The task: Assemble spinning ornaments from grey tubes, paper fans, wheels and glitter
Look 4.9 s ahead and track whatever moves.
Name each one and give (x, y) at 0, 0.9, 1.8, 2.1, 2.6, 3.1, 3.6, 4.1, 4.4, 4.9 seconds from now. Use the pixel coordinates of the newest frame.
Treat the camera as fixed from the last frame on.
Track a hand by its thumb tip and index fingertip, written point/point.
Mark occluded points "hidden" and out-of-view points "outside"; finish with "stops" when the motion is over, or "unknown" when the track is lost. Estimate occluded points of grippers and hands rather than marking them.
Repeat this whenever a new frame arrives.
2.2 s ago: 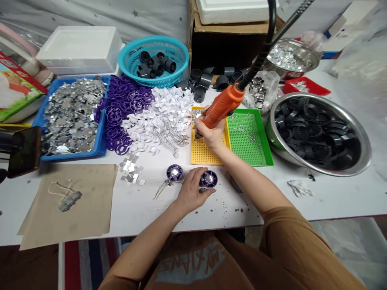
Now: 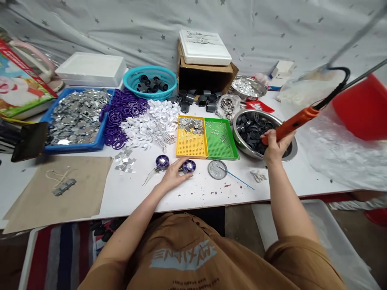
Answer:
thin blue brush: (239, 180) (239, 177) (246, 181) (247, 182) (248, 180) (248, 179) (242, 181) (247, 180) (244, 179) (246, 176)
left hand: (192, 174)/(190, 158) (203, 183)/(204, 178) (232, 205)/(230, 191) (232, 205)/(230, 191) (225, 195)/(224, 191) (193, 172)/(191, 167) (237, 210)/(235, 194) (238, 207)/(234, 189) (238, 207)/(233, 190) (237, 206)/(233, 200)

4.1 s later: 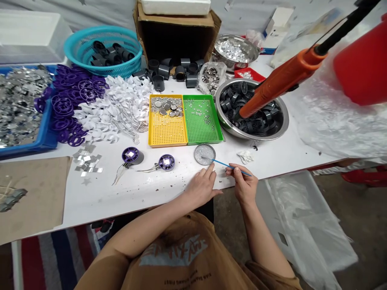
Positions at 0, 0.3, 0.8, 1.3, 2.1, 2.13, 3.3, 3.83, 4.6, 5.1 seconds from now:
thin blue brush: (229, 166) (226, 165) (229, 160) (228, 160) (194, 159) (193, 159) (192, 157) (191, 157) (194, 161) (196, 163)
left hand: (222, 193)/(217, 176) (221, 194)/(216, 176) (218, 195)/(215, 189) (170, 166)/(162, 157) (160, 165)/(162, 159) stops
right hand: (234, 168)/(230, 165) (231, 167)/(227, 163) (241, 159)/(234, 160) (240, 158)/(234, 160) (202, 157)/(197, 156) (202, 156)/(196, 155) (198, 155)/(193, 155) (197, 154)/(193, 154) (205, 156)/(200, 159) (205, 160)/(200, 160)

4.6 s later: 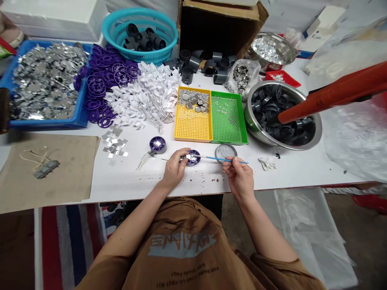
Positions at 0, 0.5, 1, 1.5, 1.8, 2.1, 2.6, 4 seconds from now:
right hand: (234, 156)/(227, 158) (235, 160)/(229, 159) (233, 163)/(227, 160) (231, 164)/(225, 162) (231, 164)/(225, 161) (231, 161)/(225, 159) stops

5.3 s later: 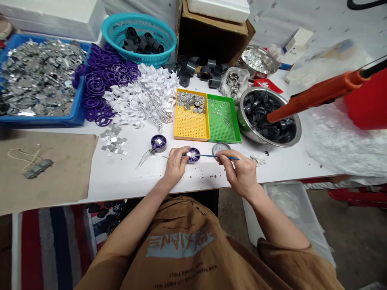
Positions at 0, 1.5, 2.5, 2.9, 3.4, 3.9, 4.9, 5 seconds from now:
thin blue brush: (216, 156) (195, 143) (198, 142) (204, 144) (221, 147) (208, 146) (212, 172) (212, 172)
right hand: (223, 156)/(217, 157) (192, 142)/(195, 147) (195, 137)/(197, 140) (204, 140)/(204, 145) (227, 141)/(222, 145) (206, 145)/(205, 149) (219, 177)/(206, 175) (218, 177)/(205, 175)

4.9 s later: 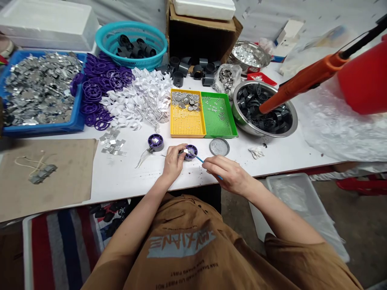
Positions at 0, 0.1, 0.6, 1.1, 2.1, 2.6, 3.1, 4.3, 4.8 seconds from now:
thin blue brush: (207, 164) (207, 164) (207, 164) (211, 165) (242, 155) stops
left hand: (185, 152)/(187, 149) (185, 152)/(187, 149) (185, 152)/(187, 149) (185, 153)/(188, 149) (192, 157)/(192, 150) (192, 157)/(192, 149) (192, 157)/(189, 146) (194, 162)/(191, 153) (203, 176)/(205, 171)
right hand: (214, 170)/(202, 169) (214, 169)/(201, 168) (213, 167)/(201, 167) (215, 171)/(205, 168) (243, 158)/(238, 159) (193, 150)/(195, 139) (192, 151)/(193, 146) (243, 164)/(243, 160) (249, 162)/(246, 163)

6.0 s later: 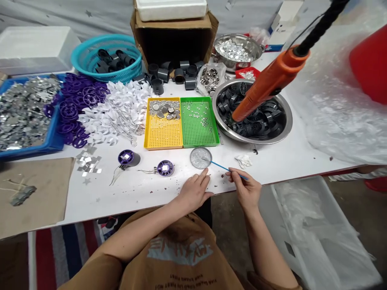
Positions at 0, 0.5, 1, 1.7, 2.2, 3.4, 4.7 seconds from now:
thin blue brush: (226, 169) (228, 171) (219, 162) (191, 168) (192, 169) (218, 171) (224, 168)
left hand: (213, 194)/(210, 179) (212, 193)/(211, 179) (171, 182)/(168, 174) (167, 176)/(162, 160) (167, 175)/(163, 160) (167, 175)/(163, 160) (211, 198)/(208, 180)
right hand: (233, 172)/(230, 167) (238, 175)/(235, 172) (234, 163)/(230, 165) (203, 168)/(199, 166) (203, 170)/(198, 167) (222, 179)/(221, 172) (233, 172)/(229, 169)

